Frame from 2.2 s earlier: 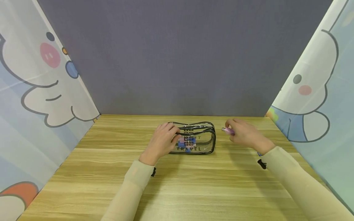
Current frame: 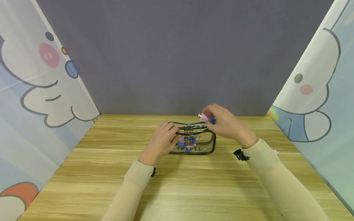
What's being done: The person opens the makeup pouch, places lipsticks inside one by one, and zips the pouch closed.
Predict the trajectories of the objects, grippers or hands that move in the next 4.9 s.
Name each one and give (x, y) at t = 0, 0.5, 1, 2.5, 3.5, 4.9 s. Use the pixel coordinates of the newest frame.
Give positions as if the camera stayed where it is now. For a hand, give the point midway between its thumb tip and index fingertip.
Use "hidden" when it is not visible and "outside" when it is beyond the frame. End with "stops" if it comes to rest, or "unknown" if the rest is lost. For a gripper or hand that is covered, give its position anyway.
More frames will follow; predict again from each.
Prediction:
pink and blue lipstick: (207, 118) (199, 118) (196, 120) hidden hidden hidden
right hand: (206, 120) (198, 119) (195, 121) (189, 127) (204, 127) (239, 134)

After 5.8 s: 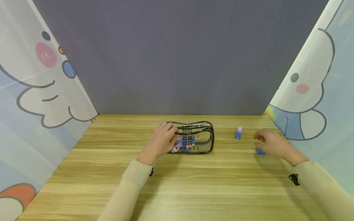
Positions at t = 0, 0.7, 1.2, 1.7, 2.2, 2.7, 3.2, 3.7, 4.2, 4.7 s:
pink and blue lipstick: (262, 152) (263, 150) (262, 150) (256, 149) (250, 145) (247, 142) (242, 137) (236, 131) (229, 126) (223, 121)
right hand: (258, 144) (264, 153) (263, 154) (257, 153) (249, 149) (246, 145) (241, 141) (235, 134) (228, 129) (219, 123)

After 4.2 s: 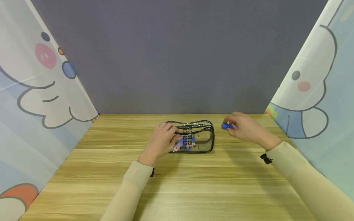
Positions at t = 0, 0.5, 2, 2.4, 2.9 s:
pink and blue lipstick: (228, 126) (221, 121) (200, 119) (196, 120) (193, 122)
right hand: (228, 128) (219, 123) (197, 119) (193, 121) (190, 123)

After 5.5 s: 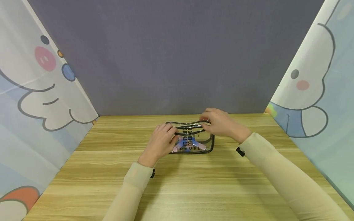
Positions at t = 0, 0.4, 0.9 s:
right hand: (202, 125) (210, 124) (218, 123)

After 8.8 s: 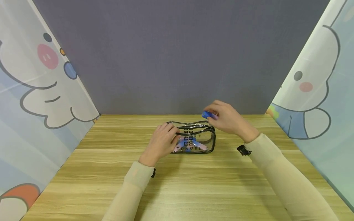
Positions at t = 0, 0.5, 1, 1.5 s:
pink and blue lipstick: (209, 115) (205, 115) (200, 117) (195, 120)
right hand: (207, 115) (202, 115) (196, 117) (192, 120)

